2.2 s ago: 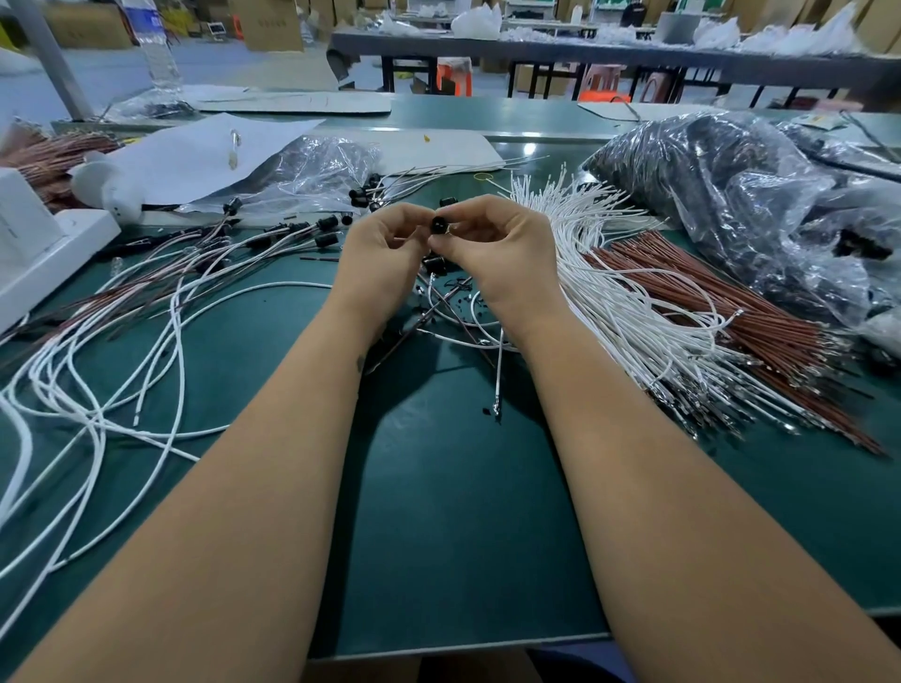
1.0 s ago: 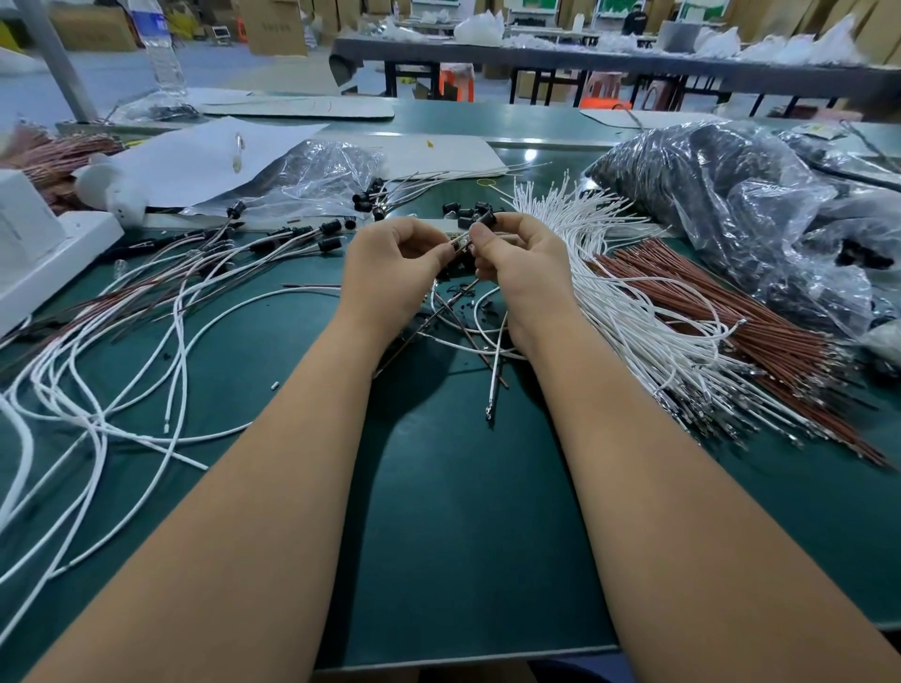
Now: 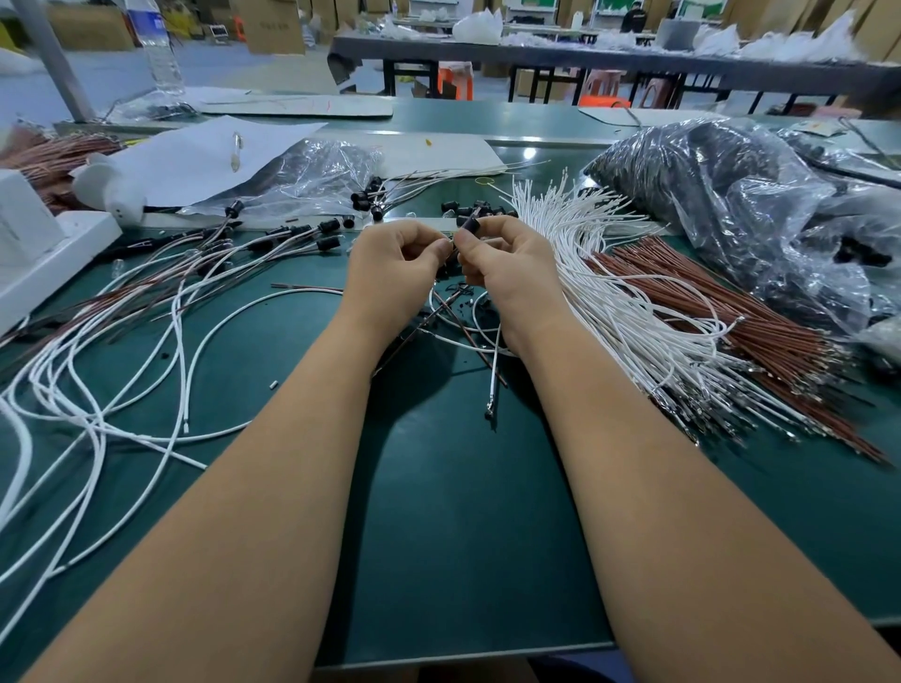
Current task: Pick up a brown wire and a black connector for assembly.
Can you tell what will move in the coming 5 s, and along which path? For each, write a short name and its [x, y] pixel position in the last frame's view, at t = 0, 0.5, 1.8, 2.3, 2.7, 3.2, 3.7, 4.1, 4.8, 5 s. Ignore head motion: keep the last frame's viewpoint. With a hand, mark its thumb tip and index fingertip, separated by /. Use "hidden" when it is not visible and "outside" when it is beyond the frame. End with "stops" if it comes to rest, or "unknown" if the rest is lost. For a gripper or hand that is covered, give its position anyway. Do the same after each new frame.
black connector with white and brown wires: [470, 225] [483, 214] [438, 216] [453, 237] [452, 242] [453, 253] [455, 256] [458, 256] [450, 258] [455, 250]
left hand: [444, 245]/[453, 251] [448, 243]/[454, 248] [435, 225]/[440, 222] [439, 245]/[446, 246] [436, 246]/[443, 250] [435, 251]/[439, 252] [437, 253]/[439, 254] [440, 253]/[442, 254] [437, 259]/[439, 263] [438, 247]/[442, 251]
right hand: [453, 237]/[461, 235] [471, 222]/[480, 222] [473, 219]/[462, 214] [485, 227]/[476, 222] [476, 231]/[471, 227] [469, 243]/[467, 247] [469, 251]/[467, 249] [473, 247]/[476, 248] [466, 248]/[469, 257] [472, 239]/[473, 251]

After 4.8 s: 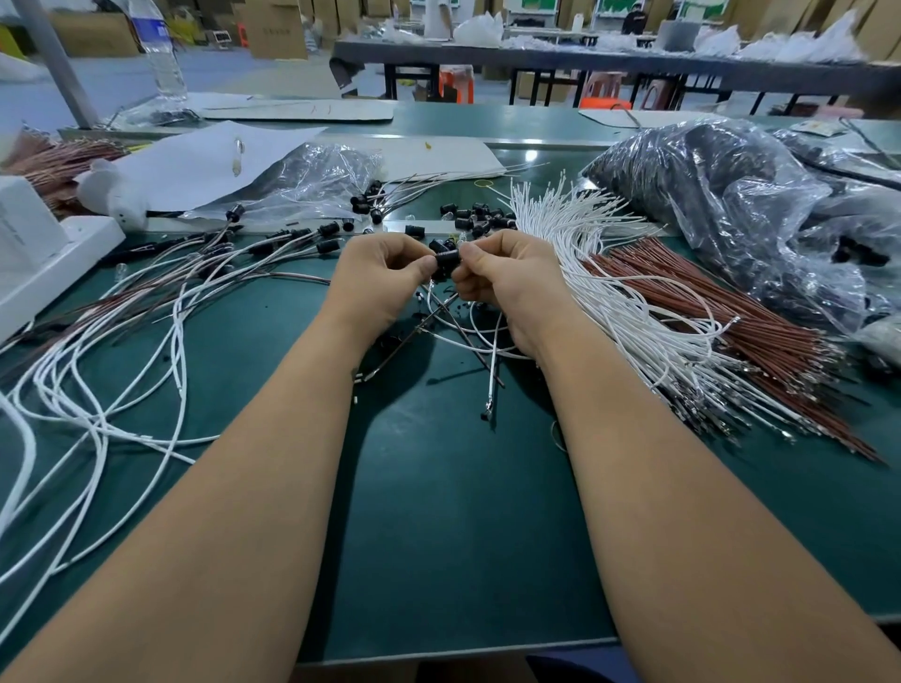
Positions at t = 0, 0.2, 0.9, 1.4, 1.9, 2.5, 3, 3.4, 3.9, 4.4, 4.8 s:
black connector with white and brown wires: [446, 259] [451, 251] [442, 252] [446, 257] [444, 260] [453, 254] [452, 259] [448, 259] [452, 255] [445, 253] [443, 241]
left hand: [433, 261]/[435, 265] [435, 248]/[439, 253] [422, 253]/[430, 250] [429, 256]/[435, 256] [429, 257]/[436, 265] [441, 258]/[442, 256] [437, 261]/[442, 253] [434, 260]/[437, 261] [436, 257]/[439, 249] [433, 254]/[436, 255] [429, 242]/[435, 247]
right hand: [462, 249]/[464, 258] [468, 241]/[468, 252] [473, 236]/[470, 248] [464, 240]/[464, 247] [459, 246]/[465, 257] [470, 240]/[472, 249] [468, 246]/[471, 249] [464, 248]/[467, 258] [468, 242]/[467, 250] [459, 244]/[464, 256] [463, 221]/[453, 237]

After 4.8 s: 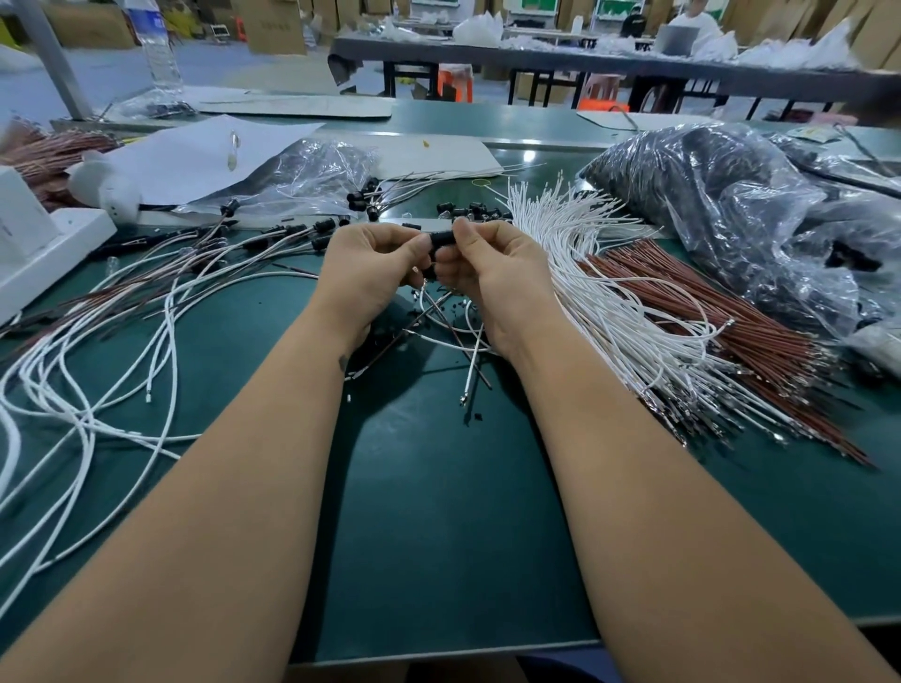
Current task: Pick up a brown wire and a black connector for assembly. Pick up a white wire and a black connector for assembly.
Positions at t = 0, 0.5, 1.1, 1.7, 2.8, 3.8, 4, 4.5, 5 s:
black connector with white and brown wires: [441, 239] [481, 214] [224, 176] hidden hidden hidden hidden hidden hidden
white wire: hidden hidden hidden hidden [534, 190] [491, 243] [492, 246] [518, 224] [476, 225]
black connector: hidden hidden hidden hidden hidden hidden hidden [502, 280] [442, 220]
left hand: [427, 240]/[433, 246] [430, 239]/[427, 266] [227, 203]/[235, 163] [525, 234]/[515, 221] [452, 204]/[466, 207] [467, 243]/[461, 264] [472, 249]/[468, 262] [495, 288]/[521, 275] [442, 223]/[442, 199]
right hand: [462, 220]/[451, 236] [498, 222]/[489, 208] [504, 231]/[490, 211] [540, 245]/[536, 247] [616, 183]/[602, 189] [522, 233]/[515, 241] [526, 234]/[517, 242] [530, 230]/[512, 220] [489, 234]/[480, 230]

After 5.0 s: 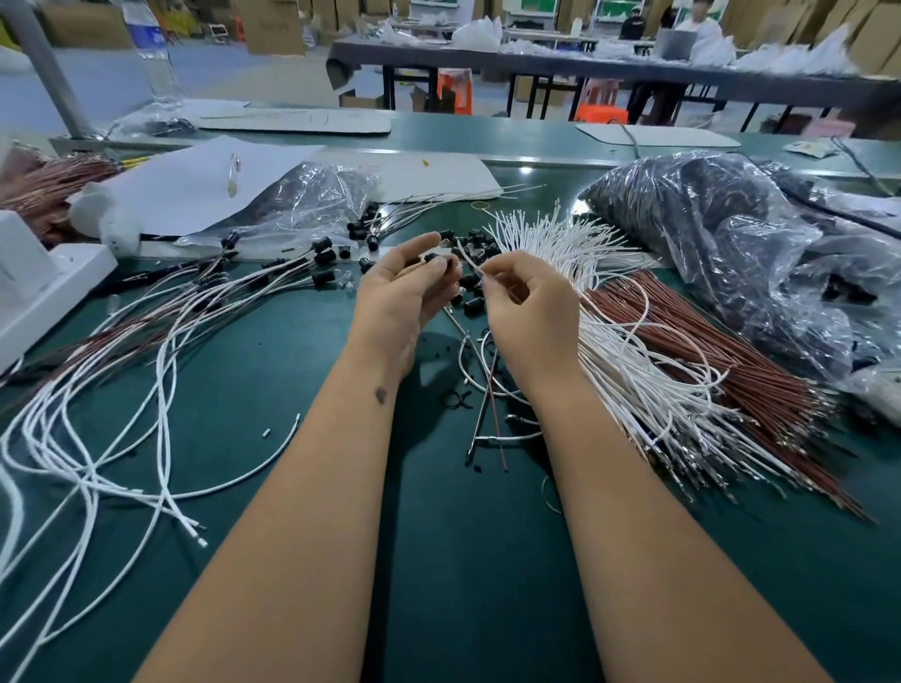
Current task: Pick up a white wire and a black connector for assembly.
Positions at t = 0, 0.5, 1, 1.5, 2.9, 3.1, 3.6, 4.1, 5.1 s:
white wire: [476, 268] [472, 277] [483, 270] [481, 278] [454, 271] [427, 263] [457, 270] [349, 323] [307, 360]
black connector: [442, 262] [443, 258] [458, 267] [456, 271] [475, 279] [495, 265] [484, 274] stops
left hand: [442, 264]/[442, 241] [437, 263]/[445, 243] [449, 264]/[455, 250] [446, 272]/[446, 241] [444, 268]/[446, 252] [350, 263]/[363, 246] [421, 270]/[445, 257] [459, 272]/[476, 269] [415, 274]/[441, 264]
right hand: [488, 277]/[479, 272] [485, 280]/[473, 278] [499, 273]/[489, 273] [483, 277]/[479, 278] [486, 281]/[479, 266] [521, 278]/[506, 251] [511, 281]/[497, 262] [511, 278]/[501, 260] [496, 274]/[497, 278]

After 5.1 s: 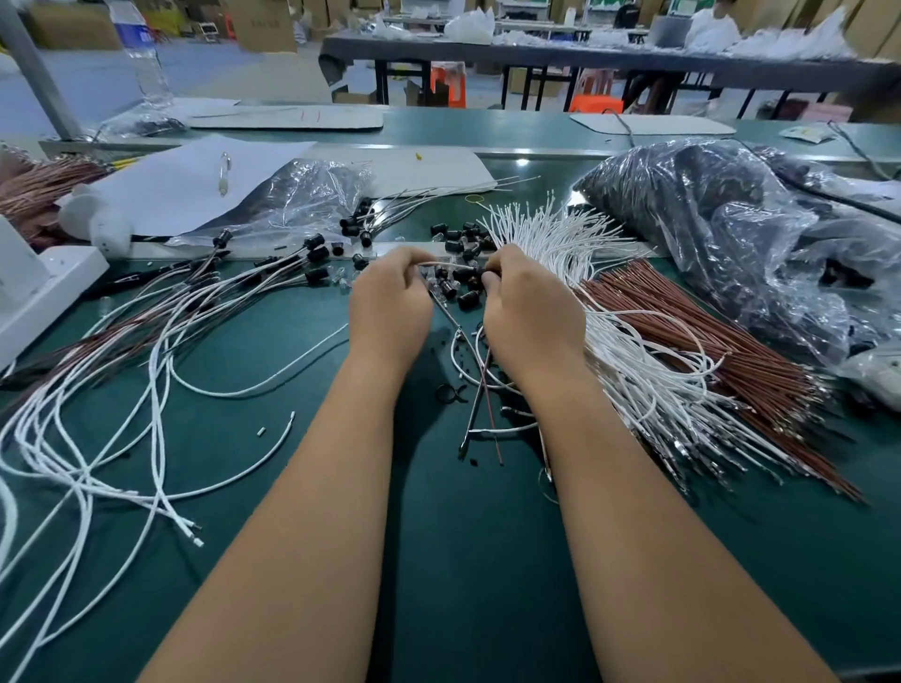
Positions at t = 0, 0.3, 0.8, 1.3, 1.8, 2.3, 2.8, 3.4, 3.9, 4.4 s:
white wire: [303, 358] [316, 347] [305, 344] [309, 326] [305, 333] [303, 327] stops
black connector: [479, 268] [465, 275] [452, 262] [460, 259] [464, 265] [475, 267] [477, 260] [448, 246] [427, 243] [436, 239]
brown wire: [490, 411] [490, 411] [490, 411] [490, 411] [490, 411] [490, 411] [490, 411] [490, 411] [490, 411] [487, 338]
left hand: [409, 270]/[434, 259] [452, 271]/[465, 269] [433, 263]/[449, 265] [442, 259]/[449, 257] [445, 265]/[454, 267] [457, 270]/[464, 269] [462, 266]/[459, 266] [435, 249]/[440, 246] [413, 240]/[419, 252] [418, 239]/[426, 251]
right hand: [490, 267]/[491, 272] [477, 272]/[470, 271] [487, 260]/[484, 262] [492, 250]/[484, 265] [497, 252]/[491, 270] [498, 252]/[491, 273] [494, 247]/[492, 268] [477, 275]/[476, 292] [470, 334]/[471, 331] [483, 292]/[476, 299]

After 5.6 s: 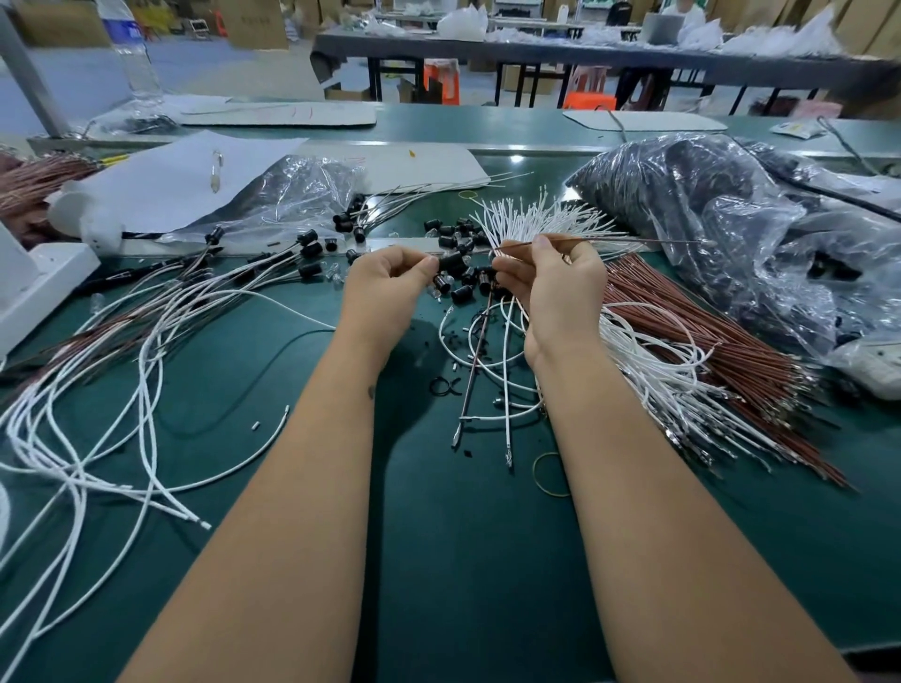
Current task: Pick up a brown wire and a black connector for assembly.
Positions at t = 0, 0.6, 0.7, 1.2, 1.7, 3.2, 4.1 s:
white wire: [296, 313] [297, 311] [297, 310] [312, 312] [432, 262] [327, 301] [332, 306]
black connector: [450, 262] [463, 266] [463, 266] [471, 266] [478, 259] [462, 258] [465, 258]
brown wire: [591, 239] [571, 227] [566, 229] [529, 246] [520, 255] [419, 274] [423, 284]
left hand: [437, 256]/[441, 270] [448, 263]/[449, 271] [449, 262]/[449, 271] [451, 280]/[451, 281] [431, 266]/[428, 243] [441, 266]/[450, 274] [448, 270]/[447, 283]
right hand: [540, 241]/[536, 237] [498, 255]/[495, 255] [481, 259]/[480, 261] [473, 258]/[472, 262] [490, 249]/[489, 255] [484, 259]/[483, 247] [486, 256]/[484, 252]

